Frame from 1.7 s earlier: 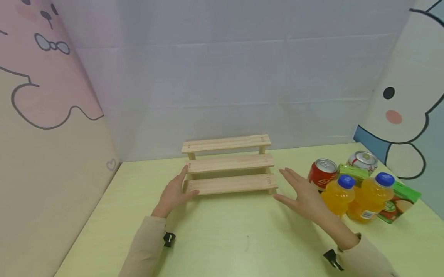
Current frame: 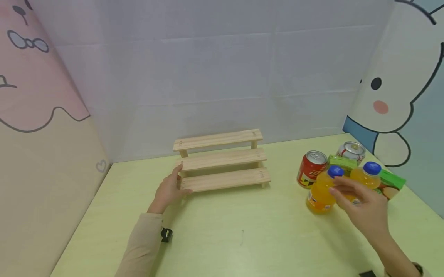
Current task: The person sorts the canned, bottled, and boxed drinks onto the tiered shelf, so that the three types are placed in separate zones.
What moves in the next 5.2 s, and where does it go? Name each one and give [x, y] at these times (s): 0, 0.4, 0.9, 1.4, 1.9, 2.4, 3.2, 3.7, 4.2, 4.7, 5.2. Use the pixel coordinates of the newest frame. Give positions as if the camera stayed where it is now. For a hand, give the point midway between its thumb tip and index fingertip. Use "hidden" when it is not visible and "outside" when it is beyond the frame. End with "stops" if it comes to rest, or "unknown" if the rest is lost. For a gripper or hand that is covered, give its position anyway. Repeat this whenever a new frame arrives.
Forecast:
orange drink bottle with blue cap: [325, 190] [325, 190] [325, 192] [325, 192] [317, 185] [303, 179] [285, 169] [275, 161] [266, 157] [258, 152] [249, 148]
right hand: [331, 186] [334, 177] [326, 177] [324, 179] [315, 171] [301, 165] [281, 156] [271, 148] [261, 143] [253, 139] [244, 134]

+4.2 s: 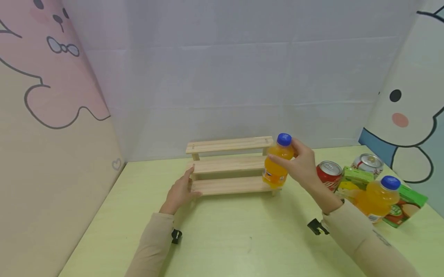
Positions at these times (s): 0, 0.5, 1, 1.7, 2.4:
orange drink bottle with blue cap: [278, 162] [271, 156] [262, 152] [252, 145] [243, 138]
right hand: [273, 149] [265, 144] [256, 139] [245, 132] [235, 125]

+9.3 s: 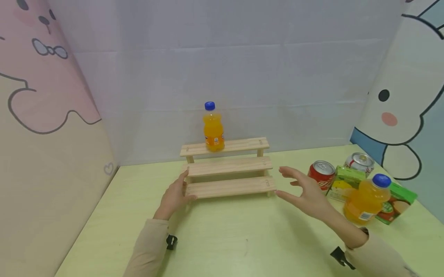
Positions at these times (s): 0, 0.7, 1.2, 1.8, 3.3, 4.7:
orange drink bottle with blue cap: [367, 199] [367, 199] [367, 199] [367, 199] [367, 200] [350, 194]
right hand: [277, 181] [301, 178] [320, 176] [349, 175] [372, 186] [352, 176]

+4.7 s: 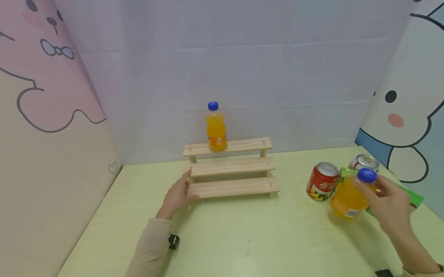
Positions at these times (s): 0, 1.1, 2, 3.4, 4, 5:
orange drink bottle with blue cap: [353, 195] [320, 179] [297, 164] [278, 144] [271, 136] [261, 126]
right hand: [357, 177] [322, 161] [298, 145] [275, 124] [268, 117] [257, 107]

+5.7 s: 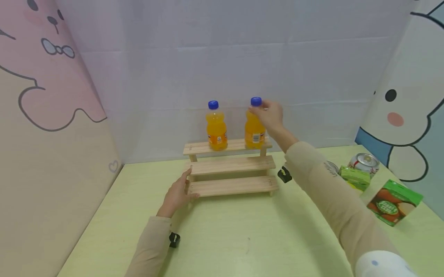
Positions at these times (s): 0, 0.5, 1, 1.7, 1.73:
orange drink bottle with blue cap: [255, 124] [255, 123] [250, 124] [246, 123] [246, 123]
right hand: [251, 106] [251, 103] [246, 103] [242, 103] [242, 103]

